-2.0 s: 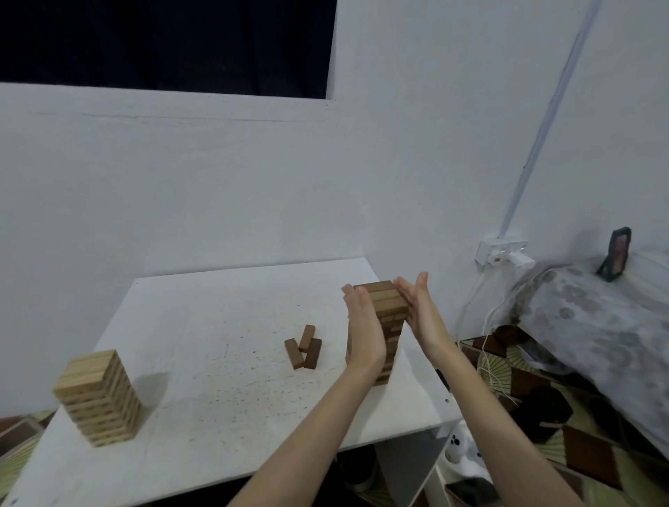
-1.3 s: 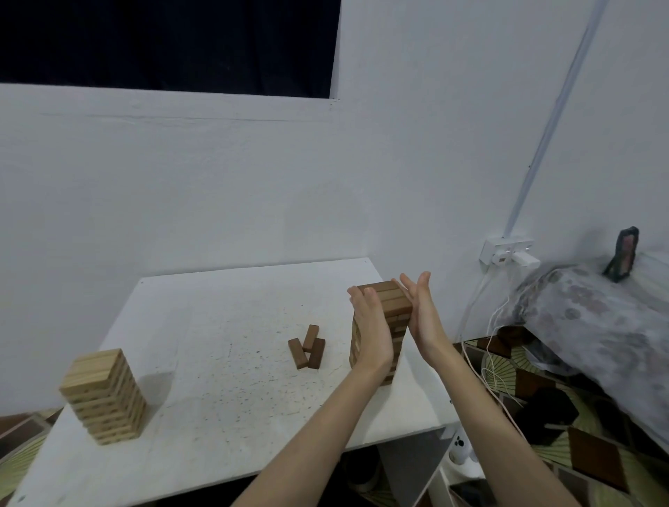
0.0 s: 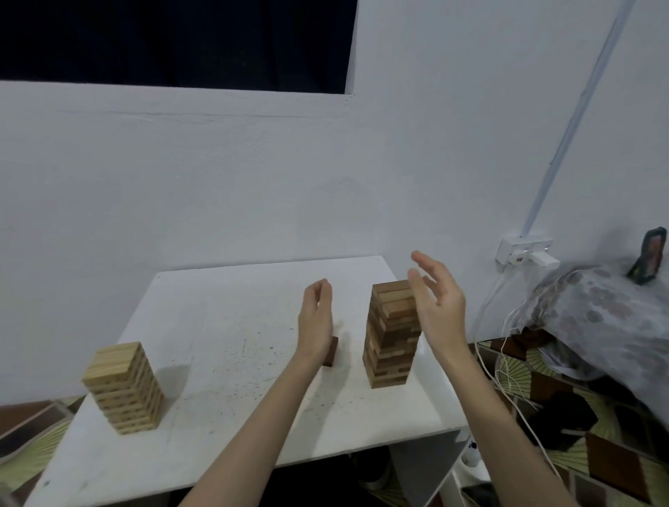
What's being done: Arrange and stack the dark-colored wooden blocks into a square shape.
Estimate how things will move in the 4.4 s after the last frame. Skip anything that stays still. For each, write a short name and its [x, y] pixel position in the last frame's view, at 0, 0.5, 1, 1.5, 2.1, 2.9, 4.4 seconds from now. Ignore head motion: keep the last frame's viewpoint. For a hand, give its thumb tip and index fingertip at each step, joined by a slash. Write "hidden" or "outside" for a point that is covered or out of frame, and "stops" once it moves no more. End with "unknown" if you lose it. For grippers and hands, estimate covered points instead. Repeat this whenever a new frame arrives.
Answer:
brown wooden block: [308, 351] [308, 351] [309, 353] [269, 374] [252, 381] [251, 377] [246, 327]
lighter brown wooden block: [320, 335] [320, 335] [316, 331] [279, 364] [264, 376] [264, 377] [261, 327]
dark brown wooden block: [331, 351] [331, 351] [326, 345] [294, 381] [278, 382] [277, 375] [278, 325]
left hand: [326, 283]/[328, 279] [292, 354]/[289, 342] [310, 367]/[318, 332] [276, 388]/[279, 361] [263, 407]/[257, 345] [270, 402]/[262, 346] [271, 353]/[260, 294]
right hand: [410, 270]/[409, 253] [327, 361]/[336, 342] [326, 352]/[341, 329] [303, 385]/[306, 352] [275, 411]/[280, 343] [273, 403]/[270, 338] [273, 351]/[266, 282]

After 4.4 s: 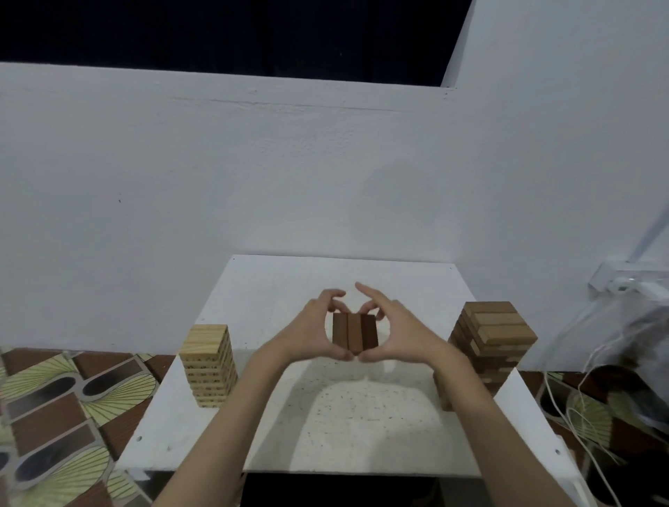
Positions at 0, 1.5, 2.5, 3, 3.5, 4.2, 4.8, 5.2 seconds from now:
brown wooden block: [340, 330] [492, 313] [492, 315] [494, 315] [495, 314] [501, 312] stops
lighter brown wooden block: [354, 332] [509, 313] stops
dark brown wooden block: [369, 331] [524, 312] stops
left hand: [354, 358]/[345, 294] [525, 337]/[480, 270] [511, 344]/[465, 278] [519, 343]/[471, 274] [528, 339]/[478, 269] [500, 308]/[467, 284] [528, 347]/[484, 270] [527, 345]/[490, 277]
right hand: [357, 357]/[355, 283] [521, 339]/[493, 274] [520, 349]/[509, 277] [523, 344]/[513, 274] [525, 344]/[514, 275] [579, 300]/[529, 287] [527, 349]/[515, 268] [522, 348]/[497, 272]

